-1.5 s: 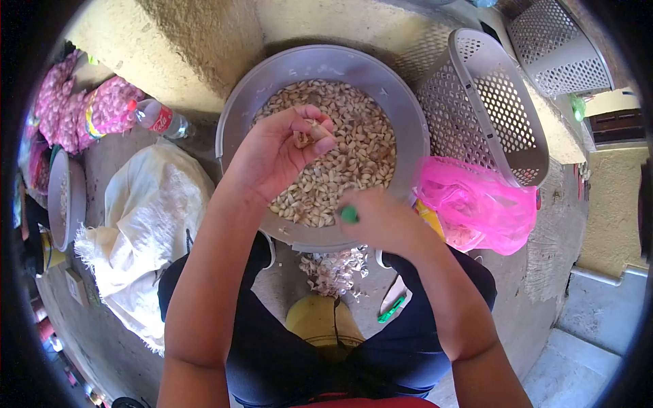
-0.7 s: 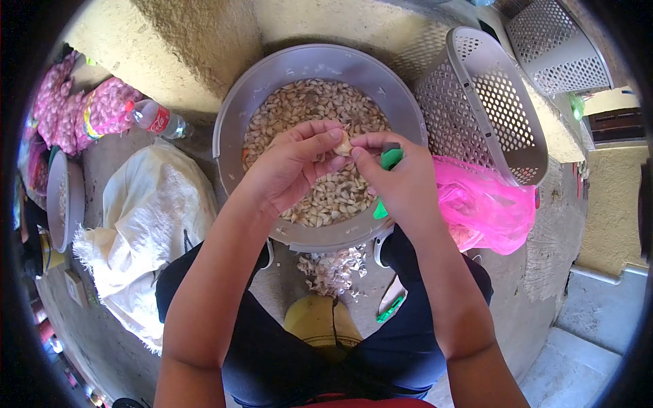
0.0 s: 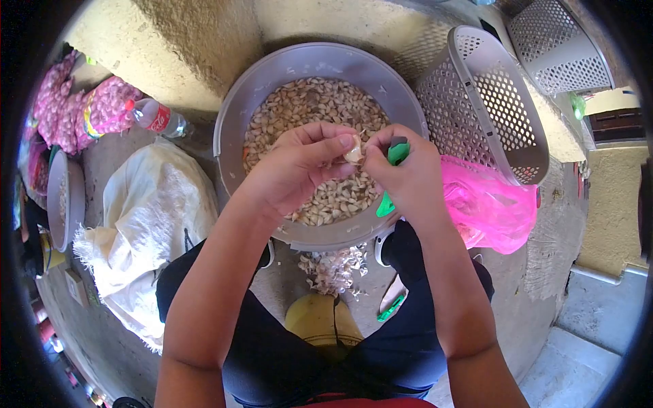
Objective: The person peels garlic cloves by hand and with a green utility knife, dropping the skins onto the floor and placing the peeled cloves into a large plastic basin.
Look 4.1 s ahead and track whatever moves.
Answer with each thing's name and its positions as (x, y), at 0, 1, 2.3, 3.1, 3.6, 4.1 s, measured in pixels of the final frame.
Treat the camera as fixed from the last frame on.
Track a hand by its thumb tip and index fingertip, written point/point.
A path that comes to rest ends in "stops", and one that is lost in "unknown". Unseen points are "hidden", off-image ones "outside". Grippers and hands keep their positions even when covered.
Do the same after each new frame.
green utility knife: (393, 171) (391, 176) (391, 185) (390, 183) (397, 173) (366, 189)
slender garlic clove: (353, 150) (347, 153) (355, 148) (362, 151) (365, 151) (362, 137)
left hand: (346, 137)/(352, 136) (342, 138)/(350, 145) (348, 160)/(339, 158) (345, 152)/(337, 153) (347, 151)/(340, 160) (335, 129)/(336, 144)
right hand: (364, 153)/(371, 151) (357, 159)/(358, 143) (355, 155)/(356, 150) (358, 156)/(354, 152) (359, 161)/(357, 144) (359, 142)/(349, 121)

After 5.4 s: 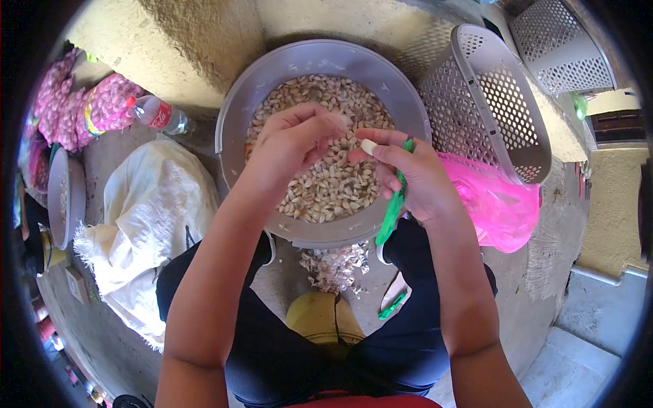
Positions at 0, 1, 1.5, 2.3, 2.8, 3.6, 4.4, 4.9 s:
green utility knife: (395, 194) (406, 186) (349, 224) (398, 176) (394, 172) (380, 154) (370, 158) (371, 158)
plump garlic clove: hidden hidden (311, 125) (360, 132) (349, 154) (348, 125) (345, 138) (346, 139)
left hand: (332, 120)/(335, 130) (355, 145)/(347, 144) (304, 129)/(308, 103) (332, 113)/(346, 121) (346, 124)/(360, 148) (330, 112)/(359, 124) (326, 123)/(364, 134) (330, 123)/(364, 138)
right hand: (375, 150)/(360, 138) (375, 153)/(372, 150) (338, 240)/(345, 223) (366, 149)/(373, 141) (359, 161)/(366, 147) (347, 165)/(366, 144) (334, 160)/(360, 145) (335, 159)/(360, 145)

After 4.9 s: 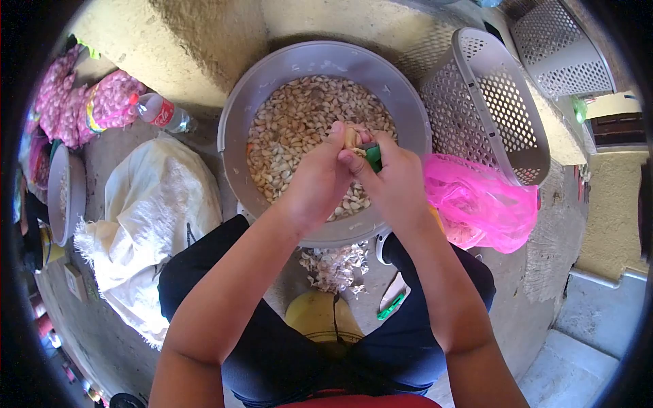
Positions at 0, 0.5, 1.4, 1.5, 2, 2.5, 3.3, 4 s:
green utility knife: (373, 157) (366, 161) (361, 158) (364, 158) (380, 157) (379, 168) (401, 147) (381, 166)
plump garlic clove: (350, 138) (346, 136) (338, 129) (339, 130) (356, 130) (363, 152) (371, 150) (336, 129)
left hand: (335, 123)/(367, 137) (329, 124)/(359, 138) (326, 113)/(352, 132) (325, 111)/(352, 129) (370, 130)/(368, 155) (364, 132)/(366, 161) (368, 126)/(371, 166) (322, 110)/(349, 133)
right hand: (339, 157)/(363, 145) (339, 149)/(348, 163) (331, 151)/(353, 144) (332, 154)/(352, 143) (352, 167)/(379, 156) (354, 175)/(377, 164) (378, 144)/(382, 154) (355, 164)/(373, 165)

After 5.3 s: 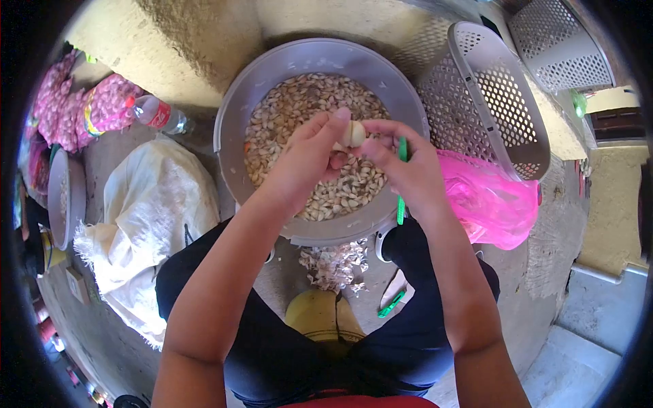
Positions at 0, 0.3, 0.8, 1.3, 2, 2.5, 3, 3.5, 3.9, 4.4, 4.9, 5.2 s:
green utility knife: (402, 173) (399, 166) (404, 171) (401, 176) (396, 183) (481, 158) (408, 161) (402, 165) (400, 162) (400, 170) (397, 167) (393, 177)
plump garlic clove: (352, 134) (363, 136) (357, 142) (348, 129) (334, 123) (343, 128) (359, 142) (354, 146) (357, 151) (357, 128) (354, 128) (349, 119)
small white garlic clove: hidden hidden (371, 142) (370, 134) (373, 138) (493, 100) hidden hidden hidden hidden hidden hidden
left hand: (340, 110)/(353, 134) (365, 129)/(370, 144) (359, 132)/(363, 146) (359, 135)/(354, 133) (349, 130)/(341, 132) (361, 141)/(348, 137) (367, 162)/(353, 143) (360, 160)/(343, 146) (361, 163)/(347, 148) (353, 129)/(359, 137) (357, 131)/(359, 145) (350, 122)/(363, 131)
right hand: (360, 148)/(368, 135) (358, 154)/(369, 137) (362, 156)/(369, 139) (369, 144)/(369, 133) (376, 138)/(367, 134) (504, 103)/(493, 99) (370, 146)/(374, 137) (364, 144)/(366, 146) (369, 143)/(375, 146) (374, 132)/(375, 142) (373, 134)/(376, 141) (369, 131)/(372, 141)

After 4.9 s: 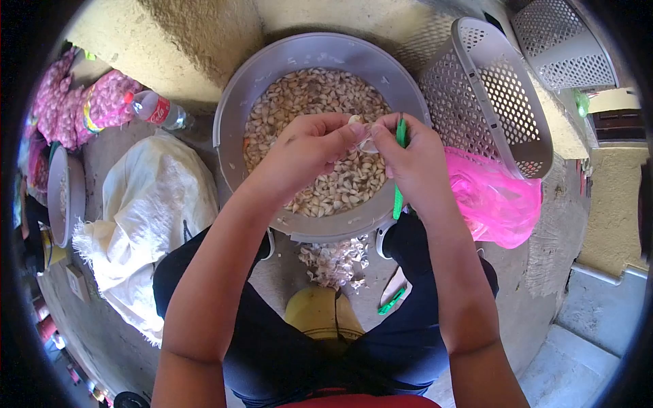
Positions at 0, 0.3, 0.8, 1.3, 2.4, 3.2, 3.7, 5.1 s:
green utility knife: (400, 163) (395, 173) (393, 169) (393, 159) (352, 219) (397, 188) (395, 186) (381, 187)
plump garlic clove: (356, 122) (350, 113) (355, 119) (351, 126) (339, 116) (372, 140) (372, 137) (363, 130)
left hand: (359, 125)/(361, 140) (352, 116)/(365, 126) (360, 124)/(363, 133) (352, 127)/(351, 144) (341, 129)/(343, 112) (366, 156)/(368, 131) (364, 146)/(363, 133) (355, 135)/(348, 134)
right hand: (375, 129)/(378, 136) (371, 126)/(374, 136) (360, 139)/(366, 139) (362, 149)/(367, 145) (355, 237)/(343, 200) (381, 140)/(363, 134) (379, 137)/(361, 134) (369, 132)/(356, 124)

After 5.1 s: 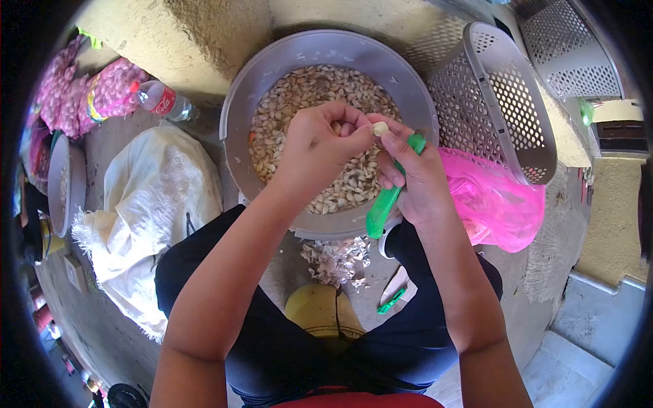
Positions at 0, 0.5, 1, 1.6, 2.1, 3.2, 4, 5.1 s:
green utility knife: (395, 186) (397, 190) (401, 187) (485, 169) (429, 157) (431, 162) (403, 173) (412, 157)
plump garlic clove: (380, 129) (387, 126) (381, 133) (483, 108) hidden hidden hidden hidden
tan garlic clove: hidden hidden hidden hidden (382, 127) (389, 136) (392, 103) (375, 103)
left hand: (371, 133)/(364, 132) (374, 127)/(371, 124) (362, 117)/(364, 106) (350, 104)/(359, 101) (375, 119)/(383, 125) (380, 140)/(374, 133) (375, 129)/(375, 121) (373, 110)/(380, 97)
right hand: (387, 130)/(372, 122) (406, 120)/(381, 131) (395, 123)/(380, 139) (492, 114)/(483, 113) (393, 135)/(392, 115) (392, 146)/(388, 129) (398, 115)/(391, 100) (390, 132)/(392, 131)

